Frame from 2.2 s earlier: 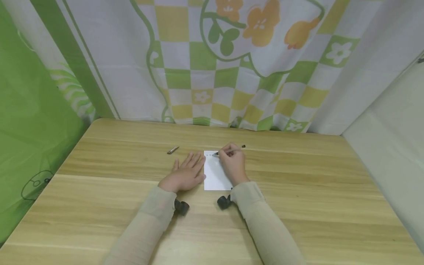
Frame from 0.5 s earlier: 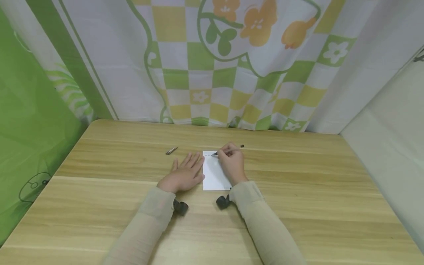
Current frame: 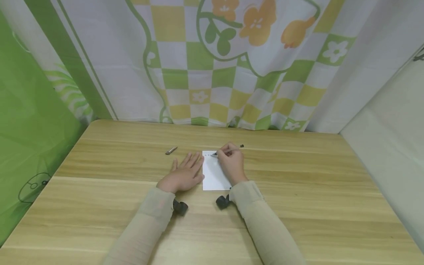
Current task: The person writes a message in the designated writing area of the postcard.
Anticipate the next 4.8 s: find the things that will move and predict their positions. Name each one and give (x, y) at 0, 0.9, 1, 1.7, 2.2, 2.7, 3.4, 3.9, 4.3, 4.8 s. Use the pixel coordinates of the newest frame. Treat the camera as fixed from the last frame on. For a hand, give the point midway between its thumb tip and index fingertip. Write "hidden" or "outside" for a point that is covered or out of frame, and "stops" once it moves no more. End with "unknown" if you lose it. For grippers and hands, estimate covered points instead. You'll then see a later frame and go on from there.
clear pen with black grip: (227, 151) (228, 150) (228, 151) (228, 150) (228, 150) (228, 150) (228, 150) (229, 150) (235, 148) (241, 154)
right hand: (222, 152) (222, 152) (222, 151) (223, 151) (223, 152) (222, 152) (223, 152) (224, 150) (228, 148) (237, 151)

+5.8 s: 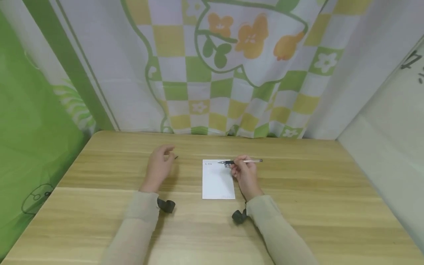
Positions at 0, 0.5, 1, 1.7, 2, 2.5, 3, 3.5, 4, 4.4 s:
clear pen with black grip: (240, 161) (240, 162) (239, 162) (237, 162) (237, 162) (237, 162) (235, 162) (231, 163) stops
pen cap: (174, 159) (172, 160) (173, 161) (176, 163) (180, 162) (191, 164) (202, 168) (206, 169) (209, 169) (210, 170)
left hand: (178, 150) (175, 156) (177, 159) (178, 162) (182, 161) (193, 164) (204, 168) (206, 169) stops
right hand: (238, 160) (237, 161) (236, 161) (234, 161) (234, 161) (233, 160) (231, 161) (228, 163) stops

